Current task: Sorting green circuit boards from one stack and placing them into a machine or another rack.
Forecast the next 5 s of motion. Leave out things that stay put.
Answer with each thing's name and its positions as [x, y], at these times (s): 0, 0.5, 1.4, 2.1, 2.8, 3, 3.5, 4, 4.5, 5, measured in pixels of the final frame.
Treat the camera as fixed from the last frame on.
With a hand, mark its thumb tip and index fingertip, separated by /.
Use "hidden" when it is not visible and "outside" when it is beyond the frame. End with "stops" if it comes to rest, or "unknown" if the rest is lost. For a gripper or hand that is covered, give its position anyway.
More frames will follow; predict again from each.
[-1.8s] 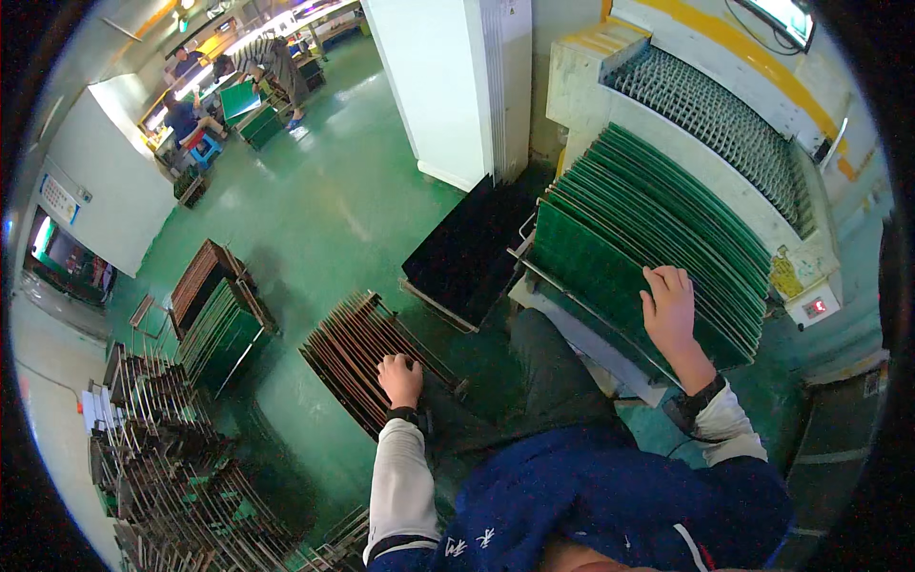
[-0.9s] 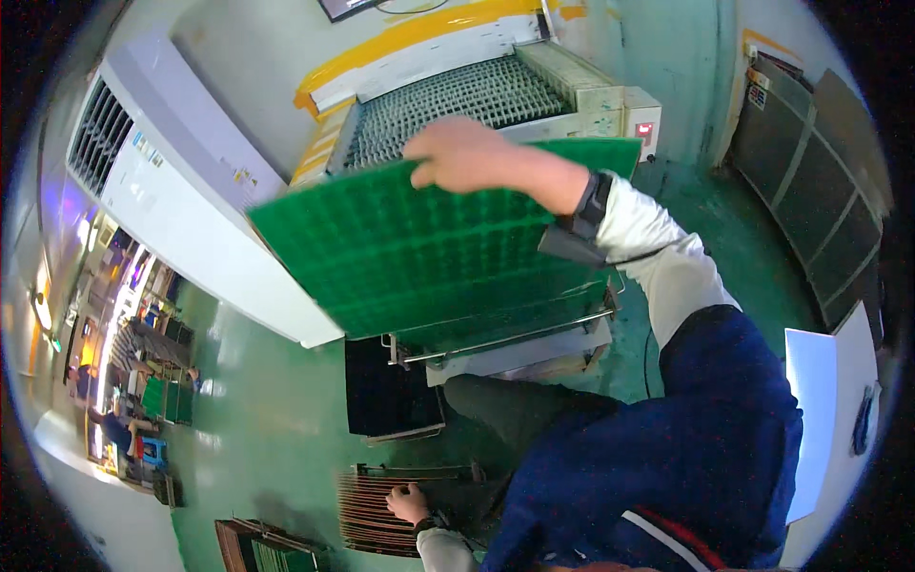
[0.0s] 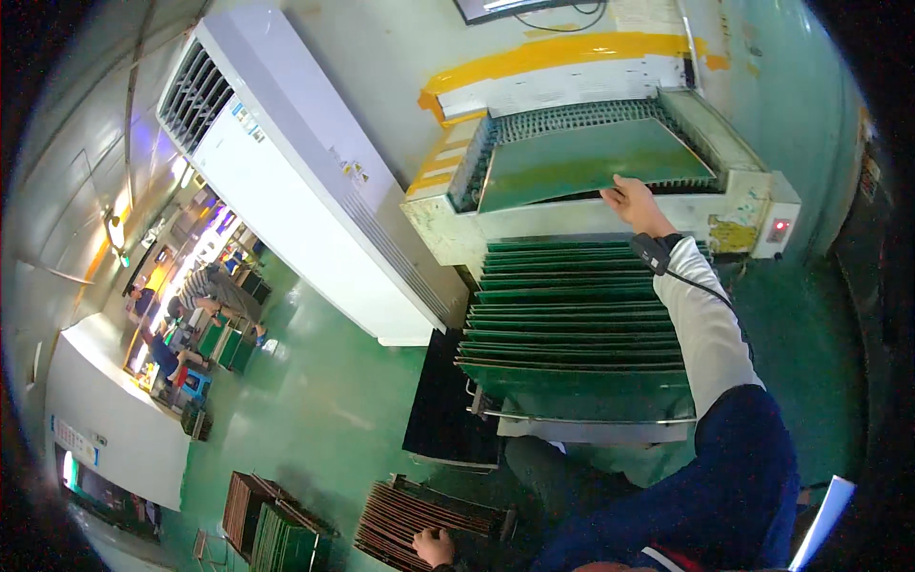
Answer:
green circuit board: [589, 160] [572, 144] [566, 133] [566, 133] [566, 133] [566, 133] [566, 133] [566, 133] hidden hidden
green circuit board: [579, 390] [579, 390] [579, 390] [579, 390] [567, 391] [573, 395] [573, 375] [567, 380] [567, 376] [567, 369]
left hand: [442, 531]/[431, 532] [442, 536]/[425, 535] [448, 539]/[432, 539] [445, 529]/[436, 531] [444, 528]/[436, 531] [445, 528]/[435, 530] [447, 527]/[437, 528] [456, 525]/[439, 527] stops
right hand: [607, 192]/[610, 180] [568, 180]/[575, 166] [574, 175]/[585, 158] [587, 355]/[569, 333] [577, 389]/[563, 364] [578, 380]/[574, 359] [582, 359]/[585, 339] [583, 363]/[585, 338] [584, 358]/[584, 333] [587, 356]/[586, 331]

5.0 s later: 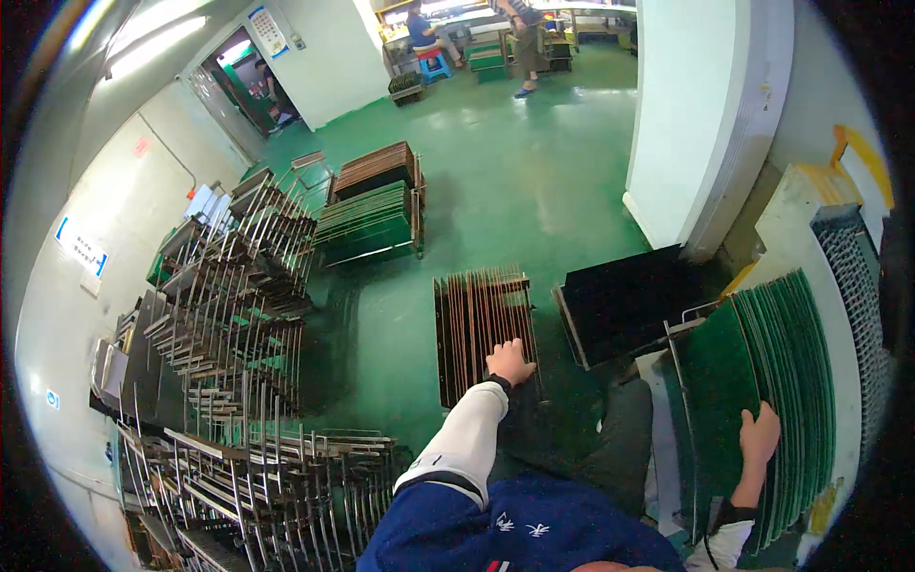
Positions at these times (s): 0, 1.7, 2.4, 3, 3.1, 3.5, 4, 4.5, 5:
green circuit board: [719, 400] [802, 389] [842, 368] [868, 342] [872, 340] [876, 339] [877, 330] hidden hidden
left hand: [532, 366]/[517, 346] [534, 365]/[521, 355] [524, 362]/[508, 348] [517, 362]/[503, 347] [518, 363]/[504, 348] [514, 363]/[498, 347] [515, 364]/[501, 348] stops

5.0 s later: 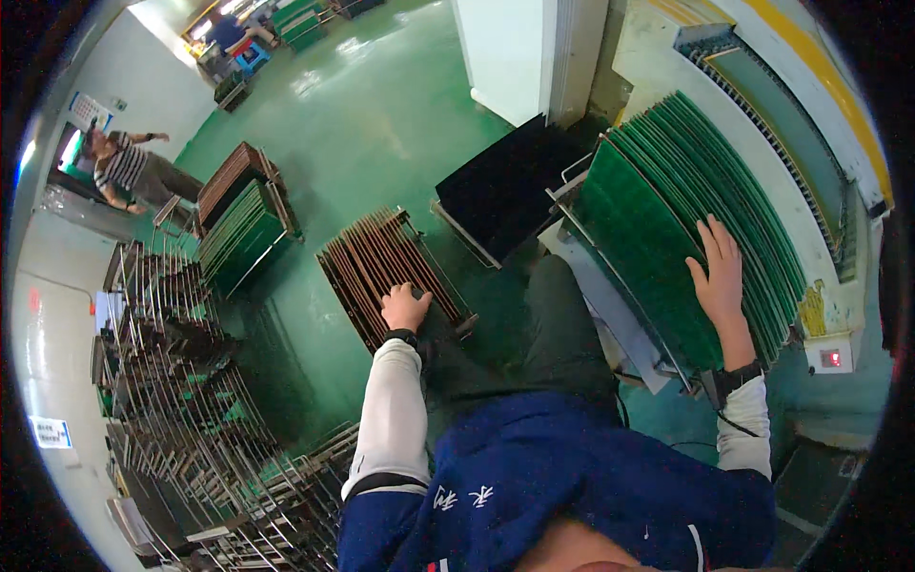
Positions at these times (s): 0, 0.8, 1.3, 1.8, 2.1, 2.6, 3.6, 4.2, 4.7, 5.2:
left hand: [428, 296]/[407, 286] [433, 285]/[409, 269] [470, 275]/[450, 250] [472, 274]/[456, 251] [472, 277]/[457, 254] [476, 275]/[460, 255] [479, 263]/[466, 250] [489, 248]/[480, 244] [480, 248]/[472, 247] [480, 246]/[475, 245]
right hand: [695, 259]/[704, 221] [684, 259]/[689, 228] [679, 257]/[686, 228] [684, 259]/[689, 232] [686, 257]/[691, 231] [690, 260]/[693, 233] [699, 257]/[702, 235] [695, 252]/[701, 242] [699, 250]/[707, 240] [700, 245]/[709, 240]

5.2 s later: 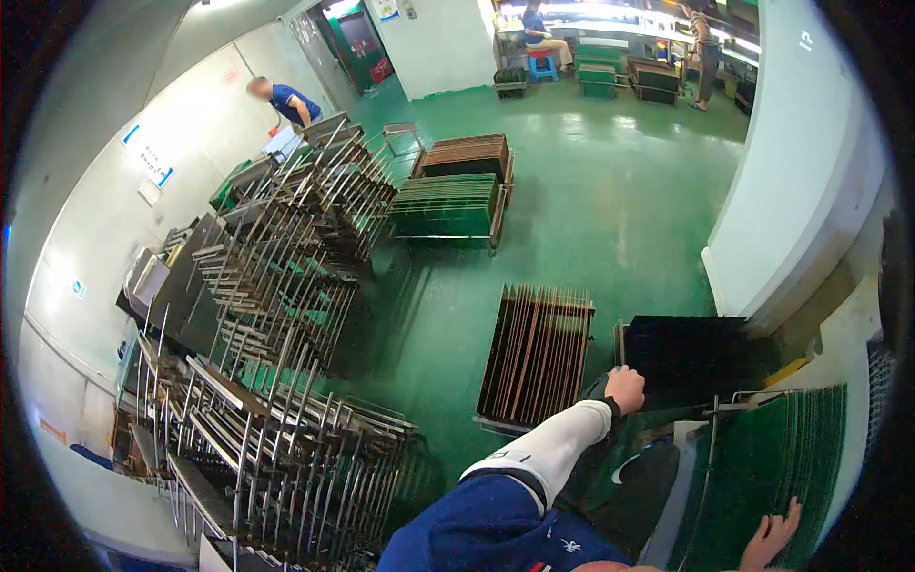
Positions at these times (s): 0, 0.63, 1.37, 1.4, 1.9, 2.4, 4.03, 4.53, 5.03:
right hand: [768, 517]/[775, 517] [752, 535]/[765, 529] [743, 530]/[763, 525] stops

